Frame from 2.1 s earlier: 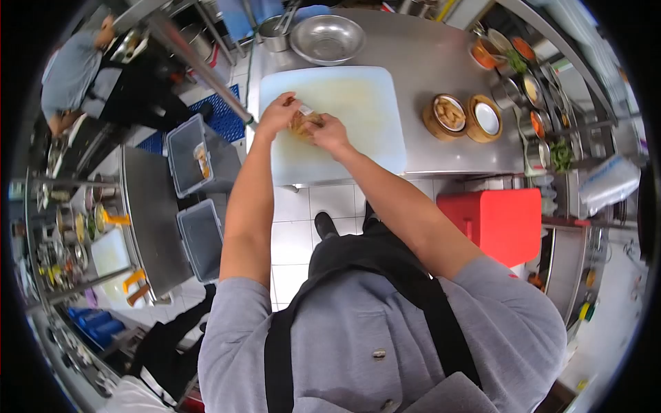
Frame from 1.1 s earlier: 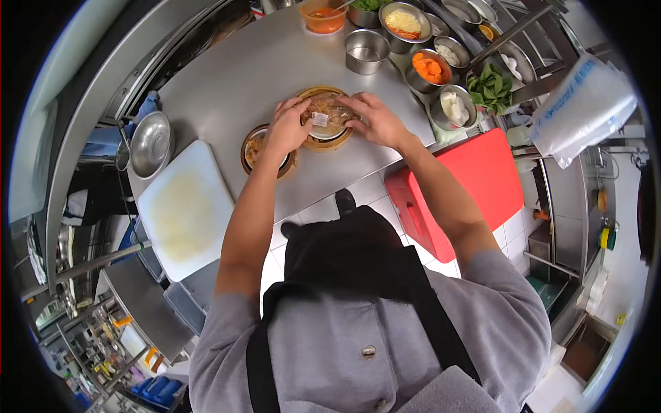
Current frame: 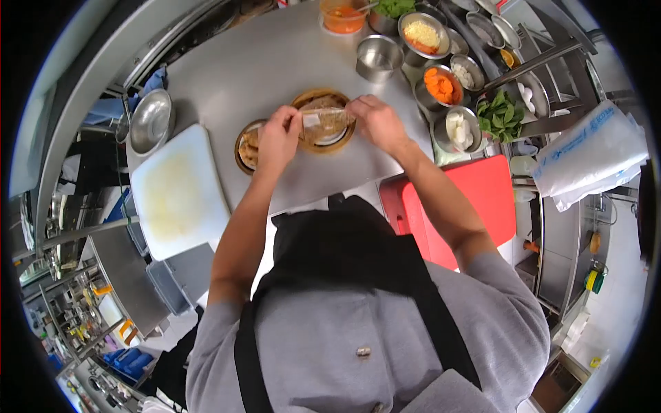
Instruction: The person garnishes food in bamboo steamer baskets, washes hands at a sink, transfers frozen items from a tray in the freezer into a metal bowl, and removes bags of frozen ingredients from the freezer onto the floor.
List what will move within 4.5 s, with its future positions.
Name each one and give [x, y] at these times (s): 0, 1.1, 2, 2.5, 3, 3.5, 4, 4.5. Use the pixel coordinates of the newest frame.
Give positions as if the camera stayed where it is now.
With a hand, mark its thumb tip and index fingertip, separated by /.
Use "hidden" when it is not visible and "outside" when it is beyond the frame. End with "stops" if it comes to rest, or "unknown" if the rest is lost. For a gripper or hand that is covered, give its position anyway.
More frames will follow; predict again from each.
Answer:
clear plastic food bag: [324, 121] [291, 103] [293, 120] [277, 124] [197, 242] hidden hidden hidden
left hand: [299, 114]/[297, 114] [291, 102]/[291, 103] [285, 113]/[282, 113] [266, 116]/[270, 114] [182, 247]/[188, 236] [121, 245]/[123, 235] [327, 163]/[328, 170] [374, 153]/[372, 156]
right hand: [360, 113]/[350, 106] [332, 129]/[319, 106] [340, 120]/[326, 106] [335, 130]/[311, 109] [352, 156]/[350, 150] [309, 183]/[307, 173] [438, 74]/[439, 66] [423, 43]/[423, 39]

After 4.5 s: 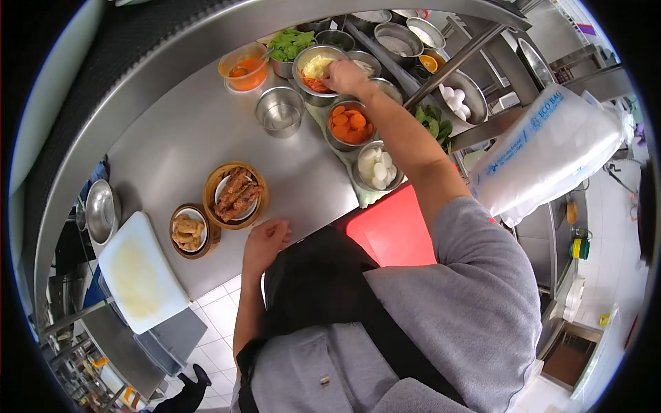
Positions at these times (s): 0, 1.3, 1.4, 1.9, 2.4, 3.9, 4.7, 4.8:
left hand: [284, 222]/[287, 222] [254, 242]/[257, 240] [251, 243]/[254, 241] [243, 244]/[247, 242] [240, 240]/[243, 236] unknown
right hand: [325, 79]/[327, 74] [298, 69]/[297, 67] [262, 104]/[259, 101] [233, 194]/[221, 194] [279, 107]/[269, 100] [316, 71]/[308, 64] [325, 70]/[323, 65] [322, 70]/[319, 66]

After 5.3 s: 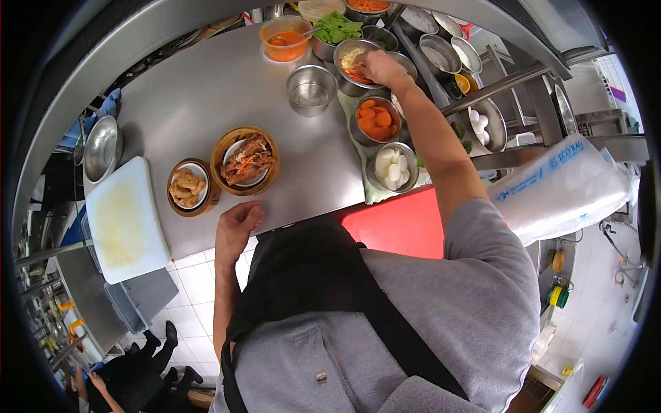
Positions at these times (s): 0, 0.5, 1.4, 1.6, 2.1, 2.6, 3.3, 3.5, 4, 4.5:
small dark bamboo steamer basket: [192, 187] [192, 187] [192, 187] [192, 187] [190, 189] [187, 156] [174, 139] [174, 139] [174, 139] hidden
large light bamboo steamer basket: [245, 161] [245, 161] [245, 161] [245, 161] [245, 161] [245, 161] [236, 135] [231, 110] [265, 167] hidden
portion of brown chicken feet: [247, 160] [247, 160] [247, 160] [247, 160] [247, 160] [247, 160] [237, 133] [233, 105] [266, 161] hidden
left hand: [256, 205]/[258, 202] [255, 205]/[256, 202] [213, 234]/[217, 229] [204, 239]/[208, 234] [194, 208]/[204, 214] [192, 176]/[200, 176] [218, 142]/[221, 146] [211, 123]/[216, 120] [330, 240]/[328, 234] [350, 293]/[345, 288]
right hand: [363, 65]/[357, 57] [360, 64]/[355, 57] [174, 184]/[171, 178] [176, 188]/[172, 188] [184, 182]/[181, 182] [262, 124]/[262, 118] [392, 199]/[390, 195] [397, 230]/[396, 224] [474, 372]/[475, 365] outside

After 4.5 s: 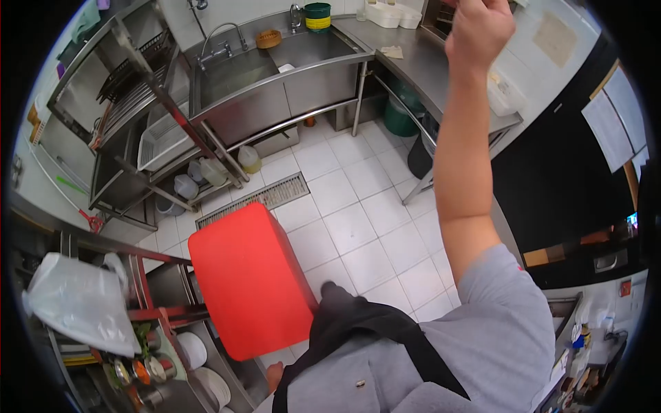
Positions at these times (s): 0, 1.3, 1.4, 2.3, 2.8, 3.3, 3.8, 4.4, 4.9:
left hand: [285, 361]/[281, 365] [302, 27]/[299, 24] [303, 26]/[301, 22] [305, 29]/[311, 30] [304, 39]/[306, 42] [302, 25]/[303, 31] [302, 25]/[305, 31] [342, 43]/[340, 44] [474, 154]/[462, 145]
right hand: outside [312, 41]/[315, 42] [311, 37]/[315, 40] [301, 37]/[301, 40] [300, 35]/[300, 38] [300, 30]/[301, 34] [312, 43]/[312, 48] [396, 81]/[397, 83] [449, 227]/[432, 228]

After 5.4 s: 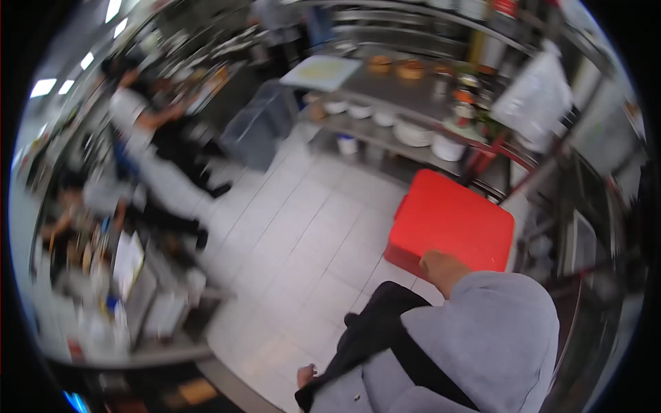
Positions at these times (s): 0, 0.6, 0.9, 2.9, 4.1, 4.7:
left hand: [308, 361]/[307, 358] [268, 266]/[264, 264] [262, 199]/[257, 200] unknown
right hand: [421, 262]/[419, 253] [410, 192]/[417, 200] [455, 111]/[461, 120] unknown

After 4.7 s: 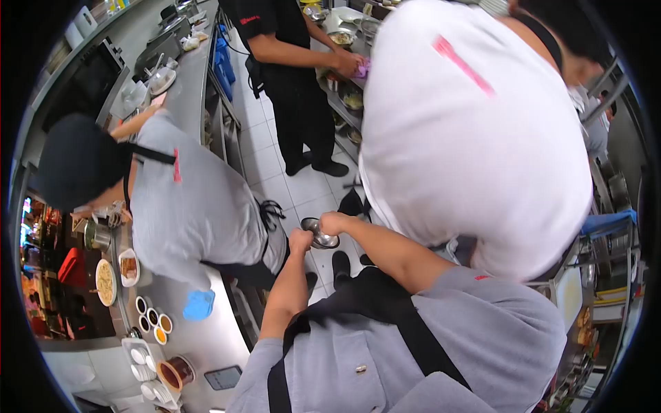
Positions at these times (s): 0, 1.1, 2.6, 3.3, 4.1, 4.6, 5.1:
small empty steel bowl: [320, 233] [269, 150] [230, 40] [238, 7] outside outside outside
left hand: [308, 233]/[307, 237] [261, 152]/[263, 156] [224, 41]/[223, 43] [232, 8]/[230, 9] outside [233, 10]/[232, 11] outside
right hand: [324, 228]/[326, 228] [341, 149]/[345, 153] [281, 68]/[282, 70] [243, 7]/[243, 9] outside outside outside

